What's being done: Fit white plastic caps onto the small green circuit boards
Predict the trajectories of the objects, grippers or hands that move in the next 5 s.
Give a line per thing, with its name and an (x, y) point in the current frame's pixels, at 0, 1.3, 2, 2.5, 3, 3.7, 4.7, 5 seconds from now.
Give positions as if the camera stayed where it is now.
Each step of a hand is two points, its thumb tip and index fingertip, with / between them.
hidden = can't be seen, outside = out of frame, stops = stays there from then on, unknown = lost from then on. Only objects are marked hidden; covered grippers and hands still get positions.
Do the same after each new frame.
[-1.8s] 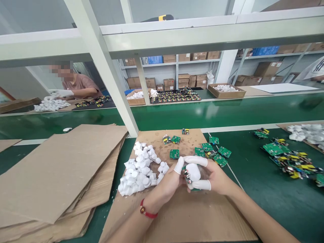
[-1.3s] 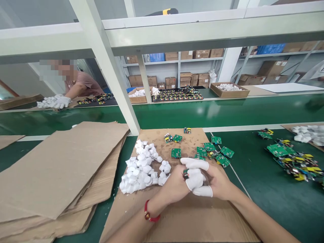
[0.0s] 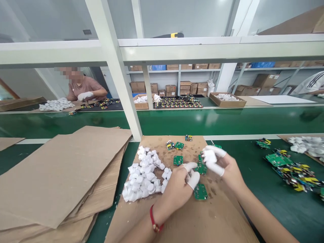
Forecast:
green circuit board with white cap: (209, 157) (290, 125) stops
small green circuit board: (200, 192) (210, 212) (209, 211) (208, 209) (209, 209) (205, 193) (198, 173) (199, 178)
white cap: hidden hidden hidden (167, 171) (172, 174) (205, 150) (208, 166) (206, 167)
left hand: (198, 173)/(201, 175) (213, 220)/(206, 204) (214, 220)/(209, 204) (213, 219)/(208, 204) (211, 217)/(208, 204) (215, 203)/(214, 190) (197, 172)/(202, 169) (193, 177)/(202, 170)

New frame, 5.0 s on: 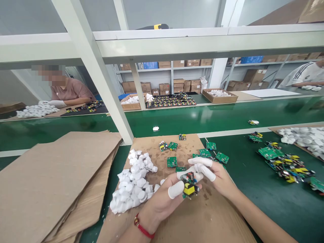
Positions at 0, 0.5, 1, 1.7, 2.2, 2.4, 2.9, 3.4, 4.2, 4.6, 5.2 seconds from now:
small green circuit board: (189, 186) (189, 178) (189, 174) (180, 162) (190, 169) (190, 173) (184, 166) (197, 175) (206, 197) (201, 186) (202, 190)
white cap: (199, 169) (202, 168) (205, 161) (202, 167) (199, 176) (201, 181) (207, 165) (208, 173) (216, 202) (209, 187) (209, 192)
left hand: (184, 184)/(194, 174) (184, 171)/(195, 172) (186, 169)/(193, 170) (181, 168)/(180, 155) (186, 167)/(192, 163) (191, 172)/(194, 167) (183, 166)/(185, 162) (198, 184)/(196, 167) (210, 219)/(213, 192) (202, 199)/(205, 175) (206, 207)/(207, 190)
right hand: (199, 165)/(190, 160) (197, 168)/(191, 158) (201, 158)/(198, 151) (201, 169)/(196, 169) (194, 181)/(187, 184) (200, 185)/(192, 187) (205, 169)/(202, 164) (206, 174)/(206, 172) (211, 200)/(193, 184) (211, 189)/(193, 177) (204, 198)/(195, 194)

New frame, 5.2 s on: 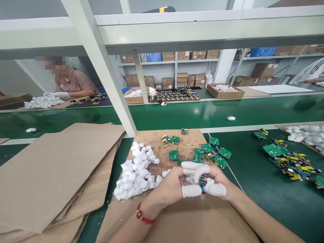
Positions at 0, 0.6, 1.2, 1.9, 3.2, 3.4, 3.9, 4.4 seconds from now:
small green circuit board: (203, 182) (202, 180) (202, 182) (211, 196) (205, 187) (204, 184) (207, 191) (204, 186)
white cap: (210, 184) (206, 180) (207, 181) (217, 199) (209, 185) (207, 181) (210, 191) (207, 183)
left hand: (207, 198)/(208, 182) (207, 192)/(207, 178) (206, 189)/(209, 175) (212, 209)/(213, 199) (203, 190)/(214, 183) (204, 185)/(213, 180) (211, 200)/(214, 190) (205, 187)/(211, 177)
right hand: (204, 189)/(195, 186) (205, 184)/(194, 183) (205, 192)/(191, 182) (224, 207)/(203, 195) (216, 175)/(193, 180) (215, 181)/(195, 177) (212, 194)/(203, 191) (203, 186)/(190, 179)

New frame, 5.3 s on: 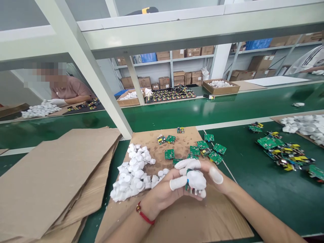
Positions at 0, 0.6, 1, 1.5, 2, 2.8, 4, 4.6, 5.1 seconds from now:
small green circuit board: (192, 182) (192, 179) (190, 176) (195, 183) (194, 177) (192, 178) (178, 176) (181, 177) (186, 165)
white cap: (196, 180) (194, 174) (191, 172) (197, 179) (196, 174) (194, 174) (183, 177) (187, 179) (192, 168)
left hand: (188, 179)/(199, 180) (188, 179)/(198, 177) (186, 175)/(193, 172) (191, 184)/(200, 179) (192, 176)/(199, 172) (190, 176)/(196, 175) (196, 172)/(195, 176) (200, 179)/(200, 181) (189, 165)/(191, 161)
right hand: (207, 174)/(183, 175) (200, 168)/(180, 166) (194, 174)/(179, 165) (206, 183)/(186, 171) (197, 168)/(179, 166) (196, 186)/(178, 163) (180, 184)/(176, 161) (182, 187)/(175, 169) (185, 173)/(181, 161)

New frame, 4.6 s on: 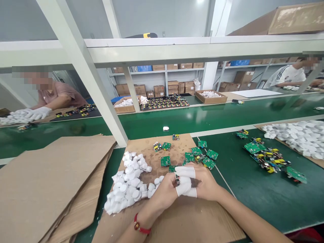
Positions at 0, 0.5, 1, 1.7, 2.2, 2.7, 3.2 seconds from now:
small green circuit board: (179, 181) (185, 170) (202, 123) (253, 113) stops
white cap: (184, 182) (191, 173) (201, 121) (254, 112) stops
small green circuit board: hidden hidden (182, 177) (188, 181) (196, 189) (202, 200) (202, 200)
left hand: (195, 183)/(195, 186) (185, 171)/(187, 167) (178, 185)/(181, 175) (184, 189)/(187, 177) (189, 194)/(191, 183) (191, 205)/(191, 195) (196, 211)/(196, 197)
right hand: (179, 193)/(172, 175) (181, 179)/(178, 167) (200, 120)/(201, 121) (179, 133)/(179, 129) (170, 149)/(171, 148) unknown

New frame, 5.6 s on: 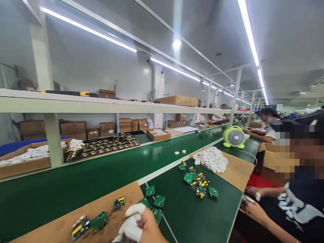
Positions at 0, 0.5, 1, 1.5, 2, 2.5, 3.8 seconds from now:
white cap: (133, 219) (134, 224) (131, 233) (132, 242) (128, 241) outside outside
left hand: (146, 214)/(148, 197) outside outside outside outside/(109, 238) outside outside
right hand: (125, 231)/(124, 212) (124, 235)/(131, 218) (125, 239)/(121, 229) outside/(123, 223) outside/(119, 228) outside/(118, 241) outside

